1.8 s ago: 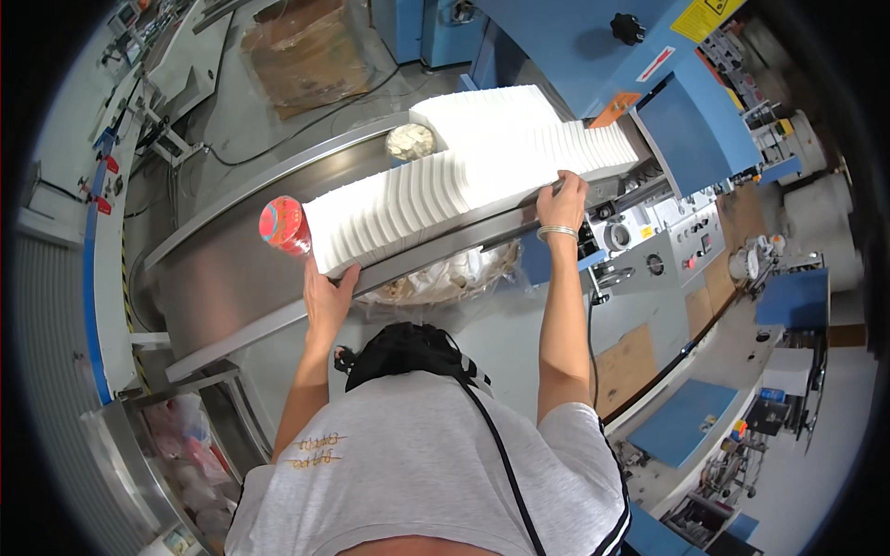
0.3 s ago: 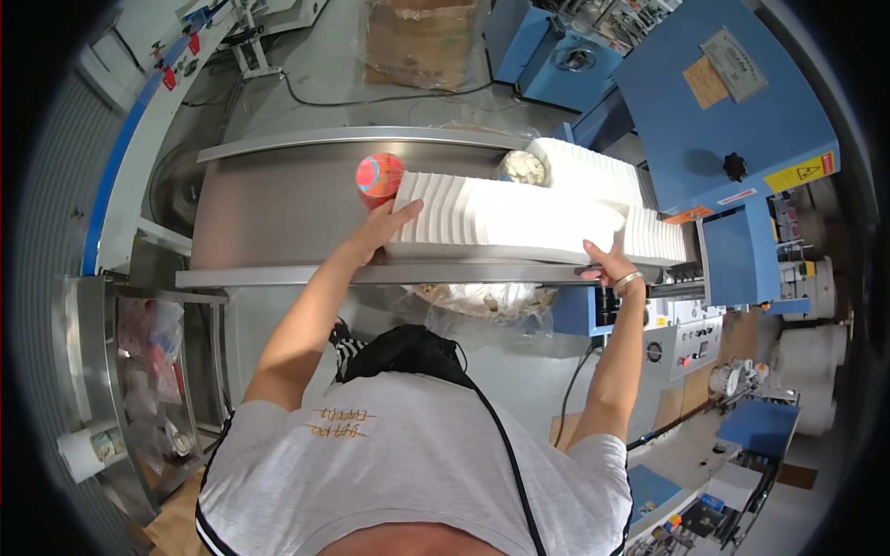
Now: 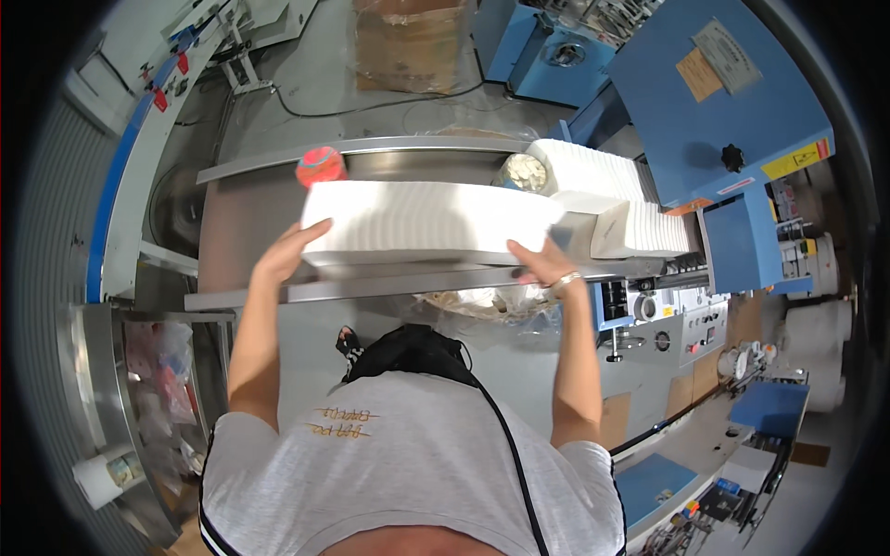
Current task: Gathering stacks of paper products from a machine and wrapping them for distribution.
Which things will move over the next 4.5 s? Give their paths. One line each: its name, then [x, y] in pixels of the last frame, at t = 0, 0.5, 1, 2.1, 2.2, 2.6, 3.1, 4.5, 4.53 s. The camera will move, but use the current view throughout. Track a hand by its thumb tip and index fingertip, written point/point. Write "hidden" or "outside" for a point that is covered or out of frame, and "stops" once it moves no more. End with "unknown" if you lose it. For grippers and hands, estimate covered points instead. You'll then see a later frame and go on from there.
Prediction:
long stack of white napkins: [428, 222] [373, 213] [394, 211] [388, 209] [389, 207] [392, 206] [353, 217] [304, 207] [293, 204]
stack of red tape rolls: [321, 168] [321, 168] [321, 168] [567, 223] [568, 224] [594, 226] stops
left hand: [330, 221]/[332, 218] [274, 234]/[270, 228] [303, 229]/[295, 219] [277, 234]/[274, 224] [281, 235]/[276, 227] [283, 223]/[284, 215] [260, 227]/[265, 214] [229, 236]/[223, 222] [223, 236]/[217, 222]
right hand: [508, 242]/[527, 235] [467, 222]/[487, 192] [342, 171]/[370, 135] [571, 218]/[590, 207] [572, 210]/[584, 200] [507, 174]/[522, 185] [443, 219]/[491, 202] [370, 193]/[394, 177] [363, 187]/[385, 172]

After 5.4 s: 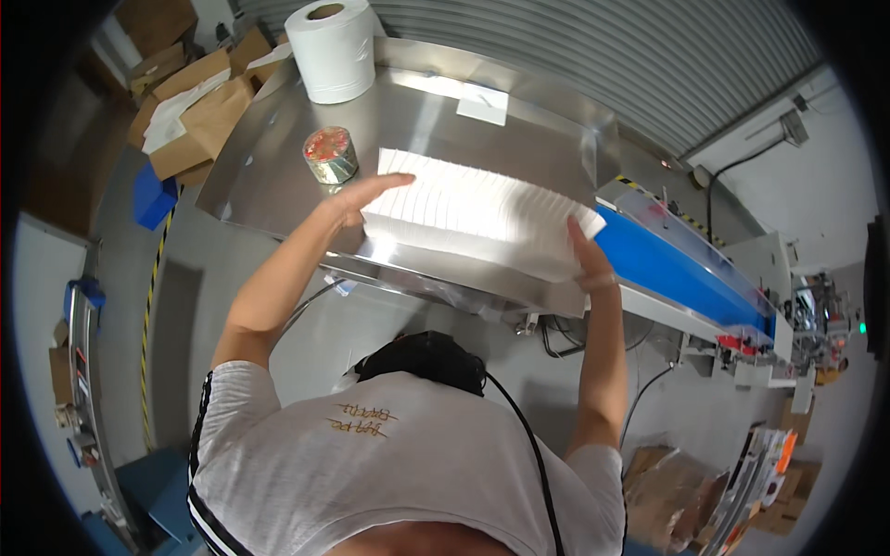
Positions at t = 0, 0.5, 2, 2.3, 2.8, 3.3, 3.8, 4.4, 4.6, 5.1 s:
long stack of white napkins: [480, 211] [469, 188] [446, 207] [446, 207] [446, 204] [440, 202] [439, 206] [437, 201] [434, 201] [433, 193]
small white napkin bundle: hidden hidden hidden hidden [648, 249] [642, 242] [622, 243] [728, 259] stops
small white napkin bundle: hidden hidden hidden hidden hidden hidden hidden [590, 245] [611, 247] [685, 267]
left hand: [416, 182]/[415, 189] [415, 193]/[398, 204] [538, 264]/[548, 257] [589, 308]/[592, 277] [548, 262]/[561, 239] [545, 266]/[561, 246] [537, 258]/[548, 234] [543, 263]/[555, 238] [529, 252]/[542, 230] [537, 259]/[552, 239]
right hand: [571, 223]/[564, 223] [538, 145]/[543, 145] [574, 220]/[569, 190] [553, 259]/[553, 235] [561, 250]/[563, 224] [564, 257]/[566, 228] [613, 243]/[614, 248] [562, 255]/[559, 235] [608, 241]/[606, 241] [558, 252]/[558, 226]

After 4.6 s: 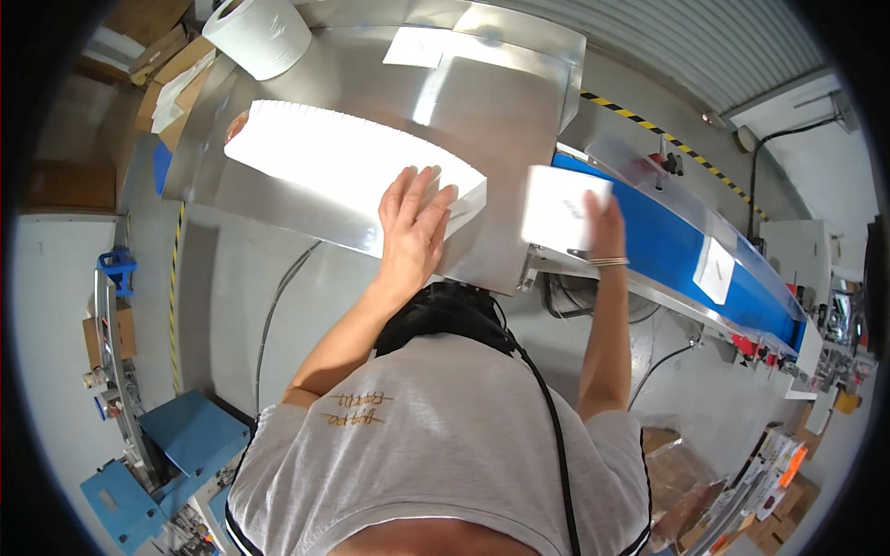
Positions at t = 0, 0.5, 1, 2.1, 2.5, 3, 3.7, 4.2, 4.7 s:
long stack of white napkins: [355, 161] [350, 154] [352, 157] [337, 148] [342, 151] [334, 148] [334, 147] [335, 151] [327, 145]
small white napkin bundle: [563, 208] [675, 247] [675, 247] [675, 247] hidden hidden hidden hidden hidden
small white napkin bundle: hidden [479, 207] [619, 213] [751, 293] [751, 293] [751, 293] hidden hidden hidden
small white napkin bundle: hidden hidden hidden [432, 192] [606, 206] [753, 298] stops
small white napkin bundle: hidden hidden hidden hidden hidden [440, 177] [749, 297] stops
small white napkin bundle: hidden hidden hidden hidden hidden hidden [398, 163] [608, 209] [740, 276]
left hand: [440, 215]/[450, 190] [448, 224]/[462, 199] [429, 212]/[442, 192] [431, 213]/[431, 183] [412, 199]/[423, 177] [413, 194]/[413, 169] [414, 202]/[426, 184] [392, 191]/[406, 166] [391, 200]/[414, 178]
right hand: [583, 198]/[583, 197] [492, 212]/[496, 180] [614, 204]/[641, 196] [486, 204]/[487, 180] [614, 200]/[636, 199] [496, 189]/[501, 181] [455, 198]/[453, 165] [622, 205]/[648, 205] [442, 185]/[449, 152]

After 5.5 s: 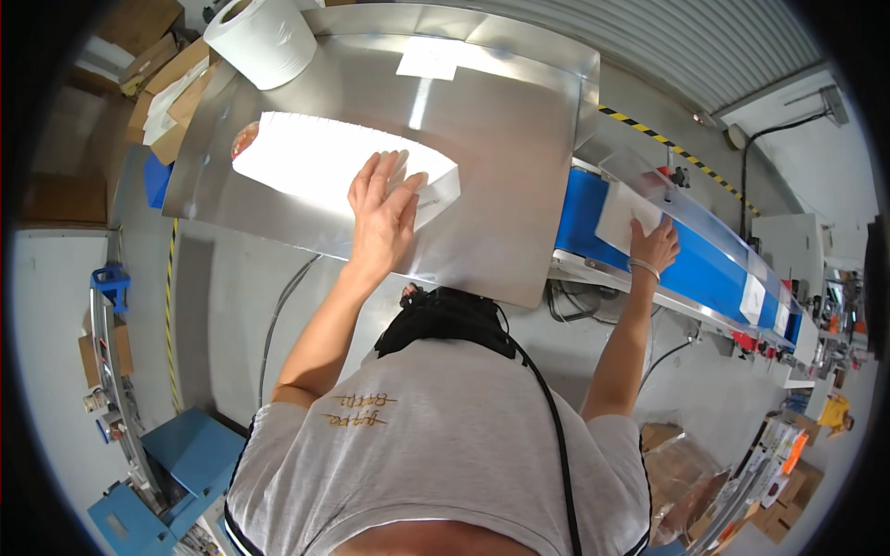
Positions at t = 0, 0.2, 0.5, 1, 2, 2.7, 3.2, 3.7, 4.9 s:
long stack of white napkins: [343, 160] [334, 160] [333, 158] [334, 159] [321, 154] [321, 155] [315, 154] [317, 155] [304, 153]
small white napkin bundle: [626, 218] [659, 236] [659, 236] [659, 236] [659, 236] hidden hidden hidden hidden
small white napkin bundle: hidden [454, 199] [459, 197] [637, 231] [684, 282] [684, 282] [684, 282] hidden hidden
small white napkin bundle: hidden hidden hidden hidden [316, 178] [589, 208] [761, 310] stops
small white napkin bundle: hidden hidden hidden hidden hidden hidden [347, 176] [595, 209] [686, 279]
left hand: [409, 201]/[422, 180] [407, 205]/[424, 184] [405, 203]/[418, 176] [396, 198]/[410, 176] [387, 203]/[403, 182] [378, 191]/[388, 170] [382, 192]/[391, 168] [369, 189]/[381, 169] [362, 192]/[378, 170]
right hand: [634, 216]/[656, 212] [541, 202]/[554, 172] [472, 199]/[474, 175] [620, 208]/[643, 196] [569, 196]/[585, 175] [612, 202]/[630, 205] [437, 188]/[436, 164] [606, 196]/[633, 195] [427, 180]/[429, 144]

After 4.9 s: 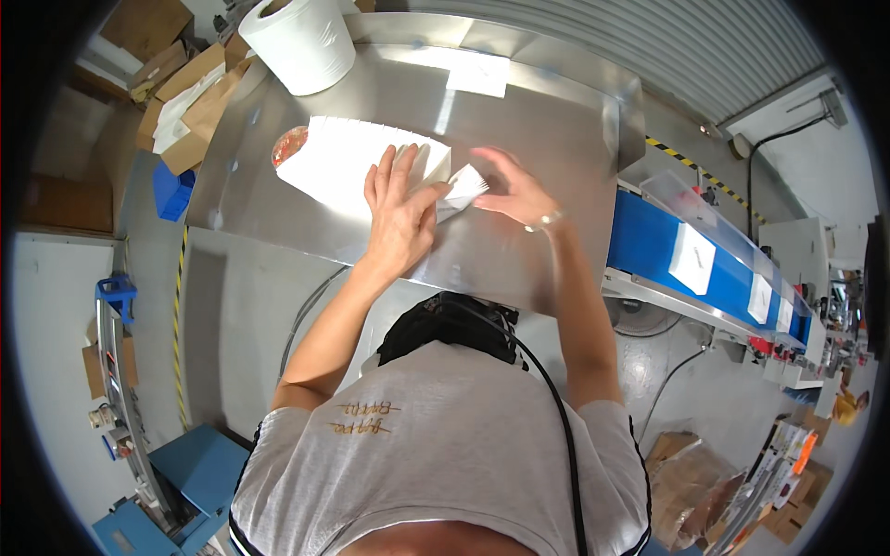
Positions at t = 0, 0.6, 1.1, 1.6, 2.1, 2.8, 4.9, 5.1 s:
long stack of white napkins: [362, 163] [364, 163] [357, 159] [358, 162] [349, 159] [341, 163] [334, 156] [336, 154]
small white napkin bundle: [463, 189] [638, 225] [668, 240] [668, 240] [668, 240] [668, 240] hidden hidden
small white napkin bundle: hidden hidden [450, 181] [639, 224] [692, 255] [692, 255] hidden hidden
small white napkin bundle: hidden hidden hidden hidden [424, 178] [789, 321] stops
small white napkin bundle: hidden hidden hidden hidden hidden [394, 182] [744, 288] [744, 288]
left hand: [424, 208]/[443, 186] [405, 194]/[418, 171] [417, 199]/[424, 167] [396, 190]/[408, 166] [405, 189]/[408, 156] [388, 188]/[401, 168] [368, 182]/[381, 164] [373, 182]/[381, 156]
right hand: [484, 197]/[486, 161] [653, 218]/[672, 217] [461, 196]/[458, 169] [646, 217]/[669, 217] [456, 185]/[459, 157] [535, 190]/[548, 163] [527, 185]/[533, 160] [413, 175]/[414, 144]

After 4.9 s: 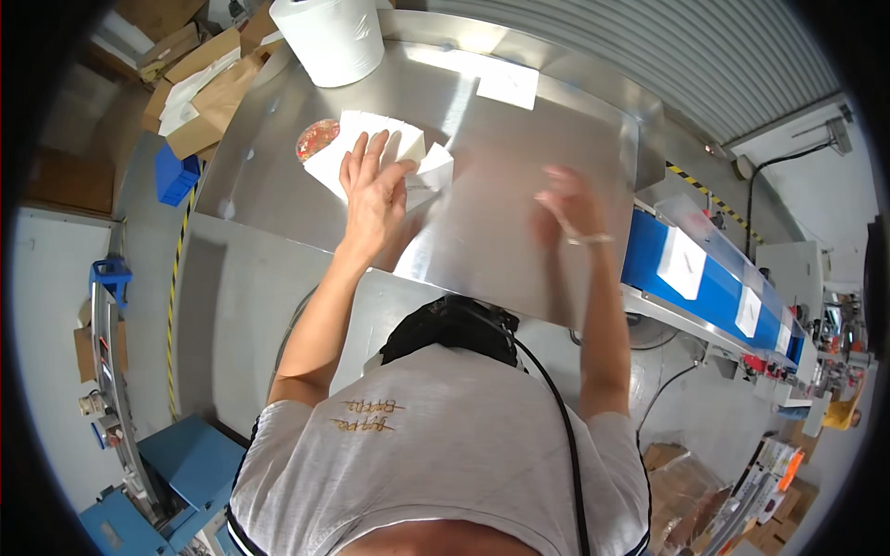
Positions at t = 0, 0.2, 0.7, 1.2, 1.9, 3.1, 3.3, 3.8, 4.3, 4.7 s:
long stack of white napkins: [363, 154] [365, 153] [369, 154] [357, 149] [502, 206] [578, 236] [578, 235] [572, 243] [566, 221] [563, 233]
small white napkin bundle: [434, 170] [455, 170] [633, 231] [814, 354] [814, 354] [814, 354] [814, 354] [814, 354] hidden hidden
small white napkin bundle: hidden hidden hidden [411, 160] [653, 253] [783, 330] stops
small white napkin bundle: hidden hidden hidden hidden hidden [713, 311] [695, 307] [726, 290] [787, 323] [787, 323]
small white napkin bundle: hidden hidden hidden hidden hidden hidden hidden hidden [568, 262] [674, 264]
left hand: [395, 184]/[411, 166] [401, 184]/[411, 158] [378, 171]/[391, 148] [392, 175]/[400, 153] [486, 218]/[480, 180] [566, 280]/[585, 260] [565, 271]/[576, 242] [552, 263]/[568, 245] [556, 262]/[563, 235] [542, 253]/[556, 233]
right hand: [547, 197]/[555, 173] [439, 179]/[441, 148] [642, 224]/[657, 226] [433, 176]/[432, 144] [662, 241]/[660, 248] [595, 270]/[601, 242] [605, 265]/[608, 251] [680, 261]/[699, 248] [594, 265]/[594, 242] [691, 261]/[700, 260]

